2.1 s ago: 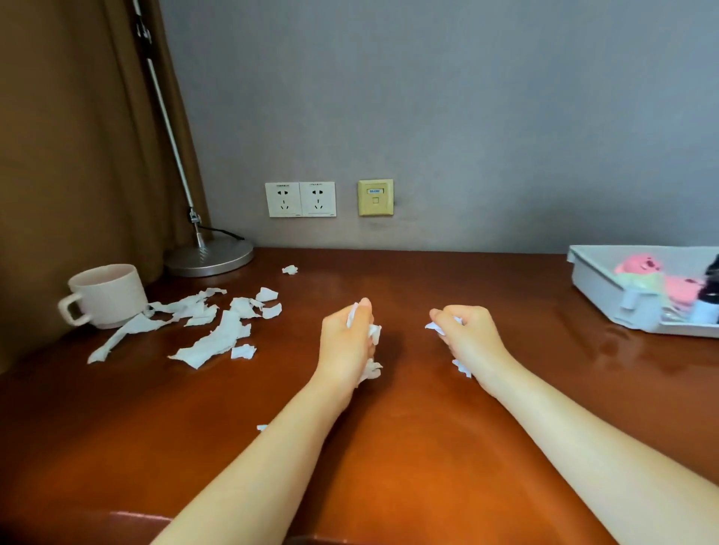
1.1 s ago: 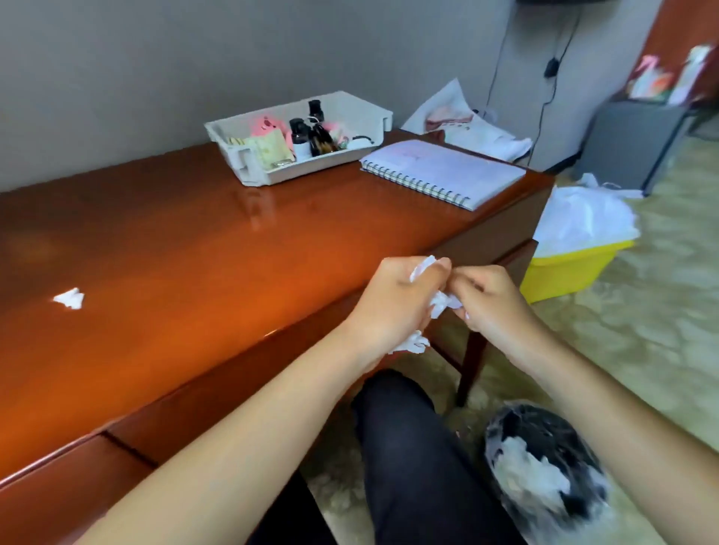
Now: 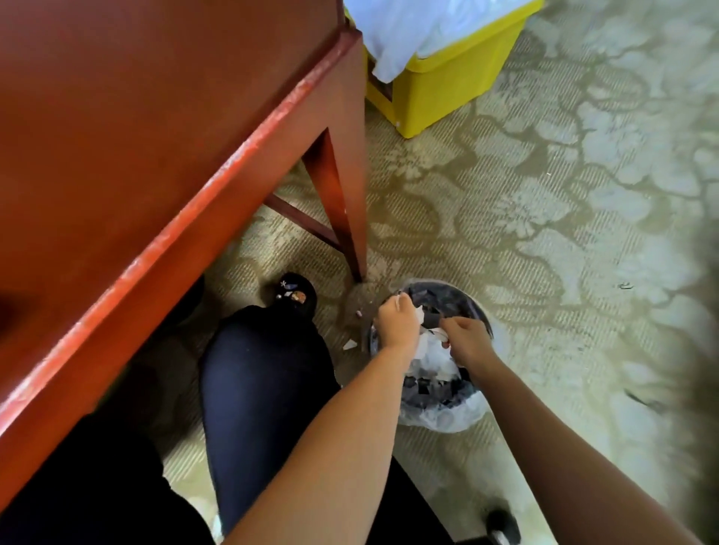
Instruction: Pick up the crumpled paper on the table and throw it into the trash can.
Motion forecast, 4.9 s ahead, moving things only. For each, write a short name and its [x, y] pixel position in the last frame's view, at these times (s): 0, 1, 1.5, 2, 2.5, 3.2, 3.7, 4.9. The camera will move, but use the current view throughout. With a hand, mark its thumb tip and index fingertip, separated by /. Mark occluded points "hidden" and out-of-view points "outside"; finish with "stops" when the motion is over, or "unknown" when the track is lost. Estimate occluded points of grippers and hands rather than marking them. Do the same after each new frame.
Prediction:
left hand: [400, 298]/[411, 313] [344, 321]/[316, 344] unknown
right hand: [445, 324]/[451, 337] [410, 285]/[406, 300] unknown

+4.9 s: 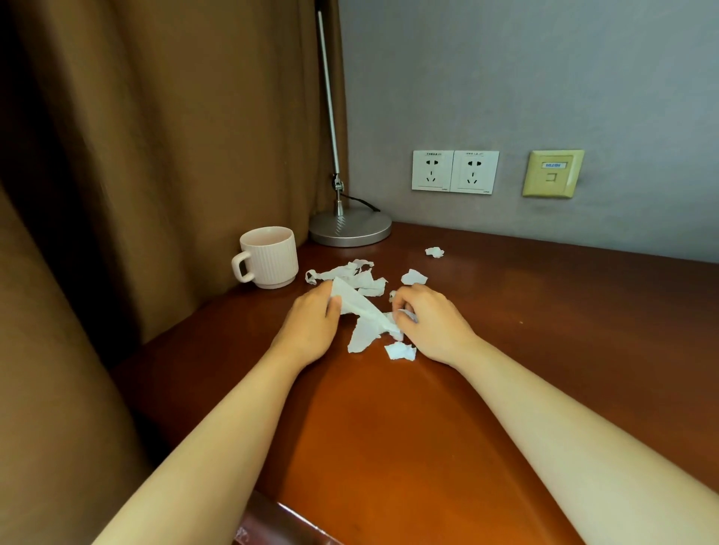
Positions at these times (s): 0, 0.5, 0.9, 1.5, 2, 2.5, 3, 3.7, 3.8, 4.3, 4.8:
long white paper strip: [355, 301] [328, 277] [322, 288] [367, 338] outside hidden hidden hidden hidden hidden hidden
bunch of torn white paper pieces: [382, 329] [381, 340] [368, 340] [461, 327] outside hidden hidden hidden hidden hidden hidden
left hand: [335, 292]/[334, 285] [305, 273]/[307, 301] [306, 278]/[306, 296] [349, 302]/[356, 334] outside unknown
right hand: [397, 307]/[393, 310] [379, 307]/[367, 300] [347, 336]/[356, 341] [455, 305]/[451, 325] outside unknown

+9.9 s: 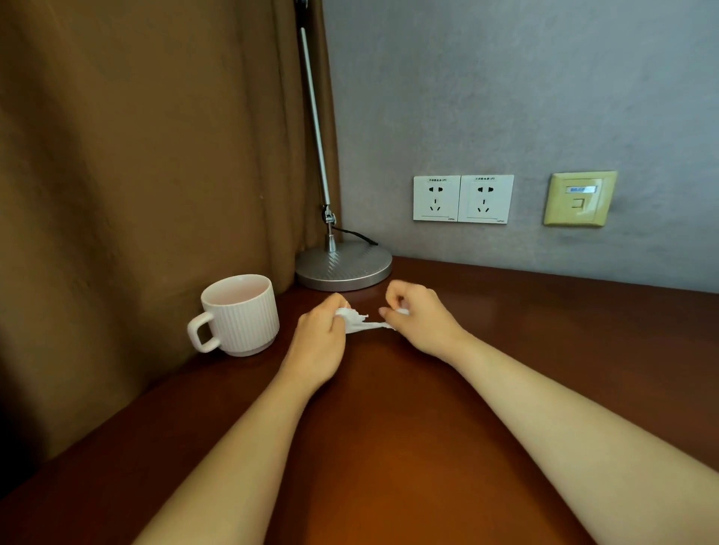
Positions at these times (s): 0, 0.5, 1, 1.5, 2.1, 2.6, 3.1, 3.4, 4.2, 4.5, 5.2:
ragged white paper piece: [357, 321] [405, 356] outside hidden hidden hidden hidden hidden hidden hidden hidden
small white paper scraps: [402, 311] [493, 391] outside hidden hidden hidden hidden hidden hidden hidden hidden
left hand: [334, 313]/[352, 318] [395, 323]/[380, 369] [675, 498]/outside unknown
right hand: [381, 310]/[398, 314] [415, 320]/[453, 356] [654, 463]/outside unknown

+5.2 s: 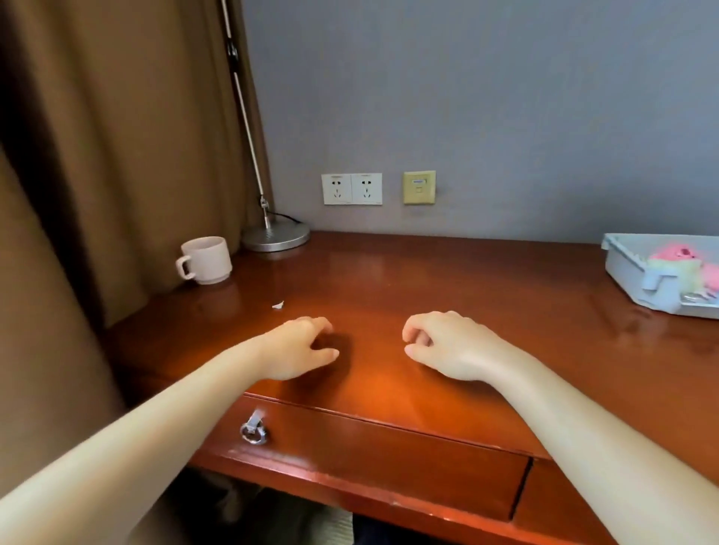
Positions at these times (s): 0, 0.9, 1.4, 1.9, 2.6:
tiny white paper scrap: [277, 305] [337, 321] [525, 406] outside hidden
left hand: [339, 350]/[337, 327] [337, 319]/[337, 322] [517, 398]/[523, 402] outside outside
right hand: [402, 341]/[397, 334] [375, 323]/[373, 319] [520, 390]/[517, 403] outside outside

